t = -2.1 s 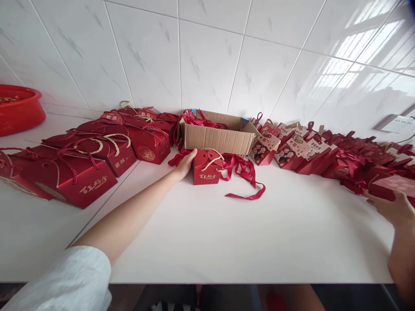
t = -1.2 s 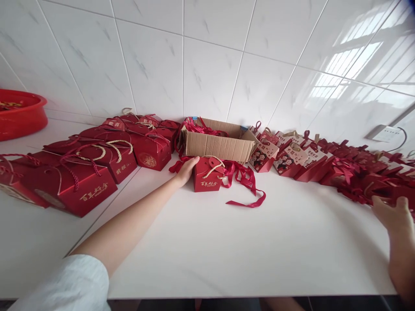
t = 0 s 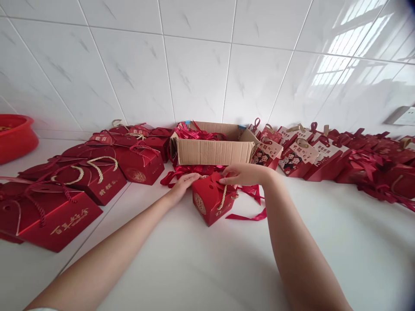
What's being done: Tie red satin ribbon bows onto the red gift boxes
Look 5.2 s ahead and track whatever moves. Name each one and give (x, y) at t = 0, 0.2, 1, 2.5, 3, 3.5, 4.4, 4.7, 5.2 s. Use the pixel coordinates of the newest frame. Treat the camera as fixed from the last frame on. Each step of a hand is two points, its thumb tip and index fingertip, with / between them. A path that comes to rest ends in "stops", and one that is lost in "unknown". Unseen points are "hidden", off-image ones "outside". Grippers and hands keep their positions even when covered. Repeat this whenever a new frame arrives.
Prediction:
red gift box with gold rope handles: (213, 200) (212, 202) (211, 201) (209, 204) (209, 204) (209, 204) (222, 213) (225, 218) (225, 222)
red satin ribbon: hidden hidden hidden (343, 212) (290, 226) (263, 226) (262, 239) stops
left hand: (201, 175)/(204, 180) (203, 178)/(205, 180) (200, 181)/(204, 182) outside unknown
right hand: (220, 186)/(232, 187) (224, 183)/(227, 181) (237, 184)/(240, 183) (389, 102)/(407, 89) (295, 127)/(296, 115) (271, 135)/(272, 122) (234, 188)/(232, 183) (232, 193)/(228, 187) (232, 198)/(227, 192)

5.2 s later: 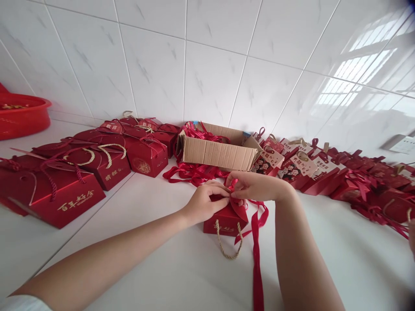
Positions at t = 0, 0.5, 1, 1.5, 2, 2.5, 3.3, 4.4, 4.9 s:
red gift box with gold rope handles: (226, 216) (224, 211) (222, 211) (222, 211) (222, 213) (222, 214) (222, 214) (214, 211) (214, 211)
red satin ribbon: (255, 237) (248, 233) (242, 227) (242, 203) (240, 218) (238, 219) (230, 197) (226, 186) (216, 187)
left hand: (229, 199)/(233, 200) (223, 179)/(224, 184) (221, 186)/(226, 187) (210, 179)/(217, 186) (204, 179)/(214, 185) (205, 166)/(205, 178) (201, 162)/(198, 175) (164, 110)/(164, 99) (184, 126)/(186, 118)
right hand: (234, 196)/(228, 191) (231, 185)/(225, 187) (253, 153)/(252, 158) (264, 159)/(267, 169) (224, 194)/(229, 198) (222, 196)/(225, 200) (232, 189)/(236, 192) (249, 193)/(256, 194) (267, 166)/(262, 167)

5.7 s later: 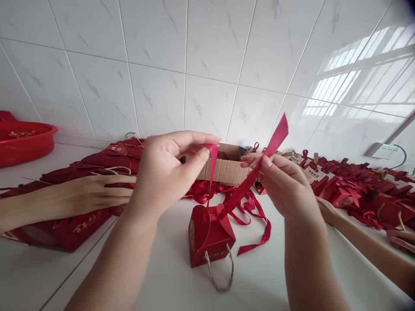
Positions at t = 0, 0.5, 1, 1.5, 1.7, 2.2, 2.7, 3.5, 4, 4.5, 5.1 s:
red gift box with gold rope handles: (211, 236) (210, 238) (212, 256) (215, 261) (213, 261) (213, 253) (219, 239) (215, 239) (216, 239) (224, 246) (225, 248)
red satin ribbon: (224, 207) (232, 192) (236, 190) (238, 191) (236, 192) (235, 202) (242, 201) (239, 205) (240, 204) (245, 210) (246, 210)
left hand: (212, 149)/(221, 142) (232, 155)/(239, 140) (239, 159)/(254, 159) (249, 163)/(259, 163) (249, 162)/(255, 165) (234, 149)/(229, 153) (226, 148)/(228, 149) (227, 149)/(229, 136) (223, 145)/(223, 129) (225, 147)/(225, 131) (228, 148)/(228, 132)
right hand: (262, 160)/(250, 164) (244, 169)/(233, 180) (251, 167)/(242, 171) (254, 167)/(245, 173) (253, 166)/(243, 173) (272, 159)/(262, 167) (270, 159)/(270, 160) (272, 157)/(272, 157) (271, 157)/(268, 157) (280, 155)/(277, 155) (281, 152)/(277, 161)

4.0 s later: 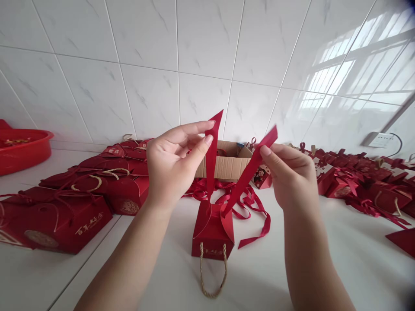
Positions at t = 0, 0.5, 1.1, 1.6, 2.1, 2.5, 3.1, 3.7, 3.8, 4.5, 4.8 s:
red gift box with gold rope handles: (213, 232) (220, 238) (221, 240) (221, 240) (221, 240) (221, 240) (221, 240) (222, 237) (222, 237) (219, 244) (218, 245)
red satin ribbon: (233, 197) (239, 202) (239, 202) (238, 171) (237, 175) (229, 189) (230, 187) (222, 220) (222, 220) (221, 228) (221, 228)
left hand: (215, 141)/(213, 124) (216, 142)/(215, 126) (219, 143)/(219, 127) (241, 169)/(231, 122) (238, 168)/(232, 141) (232, 163)/(228, 154) (231, 159)/(232, 147) (151, 216)/(168, 212) (158, 216)/(172, 212) (210, 224)/(188, 229) (208, 225)/(186, 232)
right hand: (262, 150)/(259, 150) (270, 147)/(267, 148) (271, 144)/(268, 153) (245, 161)/(237, 163) (243, 162)/(242, 178) (241, 188)/(234, 193) (243, 174)/(247, 189) (285, 228)/(291, 236) (282, 224)/(285, 228) (234, 230)/(254, 236) (247, 233)/(259, 243)

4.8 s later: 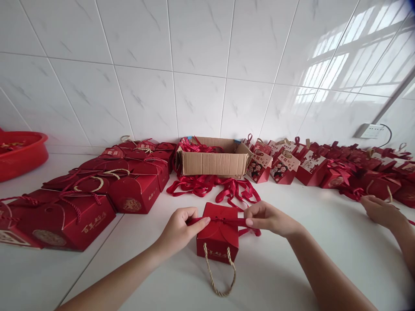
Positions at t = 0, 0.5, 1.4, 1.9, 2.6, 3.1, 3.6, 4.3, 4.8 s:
red gift box with gold rope handles: (218, 233) (225, 240) (217, 223) (221, 242) (230, 246) (227, 248) (227, 249) (227, 250) (223, 249)
red satin ribbon: (220, 219) (222, 220) (229, 213) (228, 215) (232, 210) (230, 214) (231, 213) (226, 221) (224, 219)
left hand: (208, 217)/(187, 225) (215, 223)/(195, 234) unknown
right hand: (244, 222)/(256, 231) (232, 208)/(227, 212) (223, 219)/(232, 236) (225, 221)/(232, 237) (228, 219)/(232, 232) (226, 224)/(227, 235) (232, 217)/(232, 216) (231, 218)/(237, 216) (227, 223)/(225, 225)

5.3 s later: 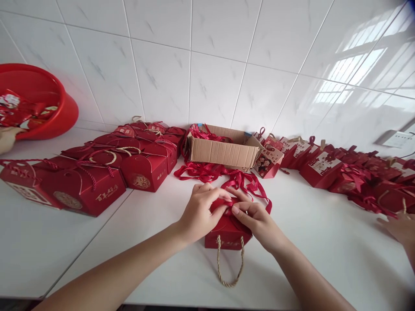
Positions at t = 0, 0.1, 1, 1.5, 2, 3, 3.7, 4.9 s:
red gift box with gold rope handles: (228, 227) (228, 227) (220, 230) (222, 235) (223, 235) (223, 235) stops
red satin ribbon: (227, 203) (226, 201) (233, 210) (231, 214) (231, 215) (231, 220) stops
left hand: (224, 202)/(227, 203) (222, 201)/(223, 202) (225, 208)/(223, 208) (224, 212)/(223, 217) (222, 211)/(224, 216) (221, 209)/(228, 207) (222, 209)/(220, 216) (226, 216)/(224, 220)
right hand: (232, 207)/(227, 220) (233, 205)/(227, 217) (236, 205)/(241, 228) (233, 213)/(231, 224) (241, 211)/(235, 206) (247, 218)/(224, 223) (242, 220)/(224, 227) (242, 222)/(223, 228)

